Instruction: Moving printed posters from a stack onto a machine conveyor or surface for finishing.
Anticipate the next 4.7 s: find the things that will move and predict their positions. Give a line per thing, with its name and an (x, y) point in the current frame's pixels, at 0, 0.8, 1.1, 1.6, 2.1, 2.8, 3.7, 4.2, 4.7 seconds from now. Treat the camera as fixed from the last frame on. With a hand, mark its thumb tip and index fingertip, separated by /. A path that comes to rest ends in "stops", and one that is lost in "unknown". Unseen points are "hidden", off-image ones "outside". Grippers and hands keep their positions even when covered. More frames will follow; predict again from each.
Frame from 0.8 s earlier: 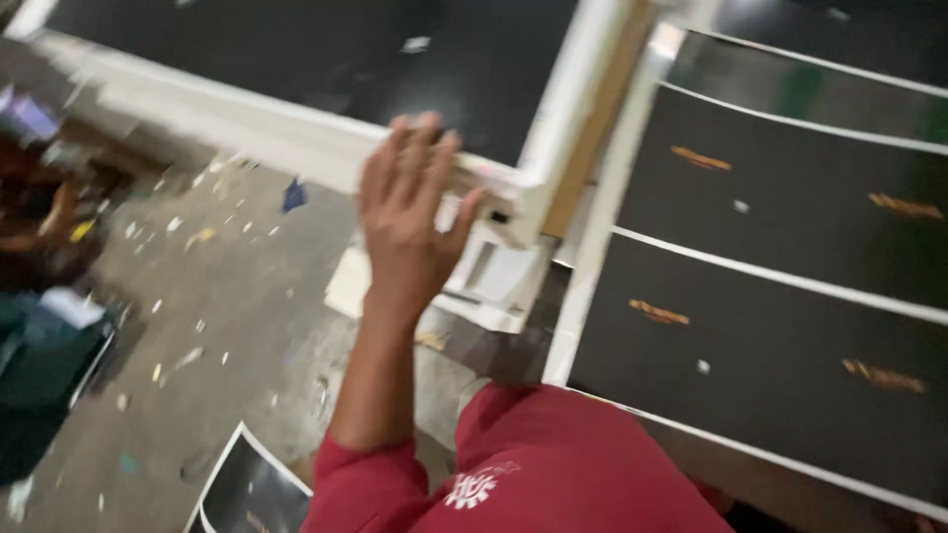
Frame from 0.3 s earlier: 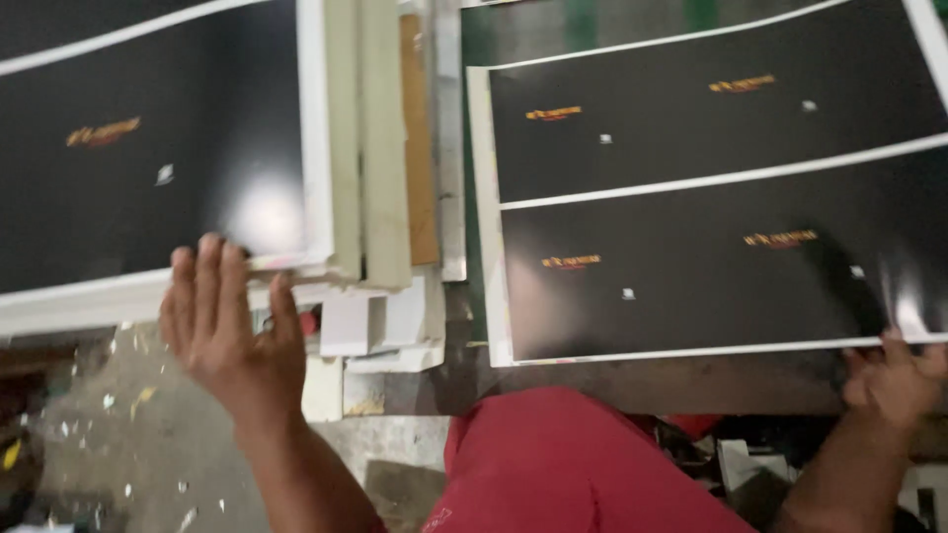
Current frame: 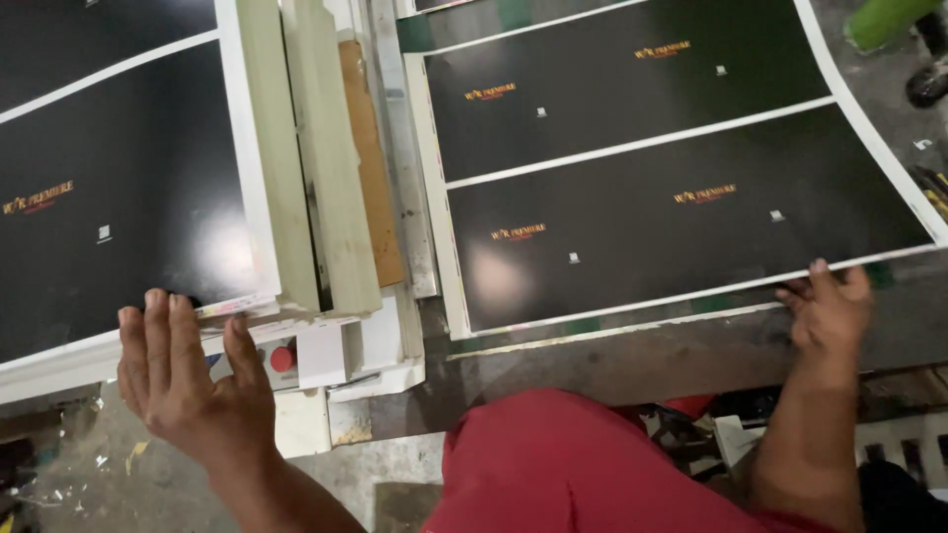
black two-panel poster sheet with gold logos: (640, 142) (635, 102) (613, 75) (597, 62) (594, 17) stops
left hand: (223, 329)/(190, 309) (228, 332)/(190, 316) (220, 343)/(181, 330) (219, 346)/(185, 335) (224, 328)/(171, 312) (259, 303)/(188, 279) (107, 325)/(93, 315) (229, 281)/(222, 279) (229, 296)/(236, 295)
right hand: (821, 259)/(832, 248) (803, 210)/(806, 198) (774, 171)/(773, 165) (753, 155)/(743, 158) (743, 201)/(738, 195) (750, 212)/(742, 204) (771, 228)/(772, 218) (755, 220)/(744, 218) (735, 220)/(741, 203)

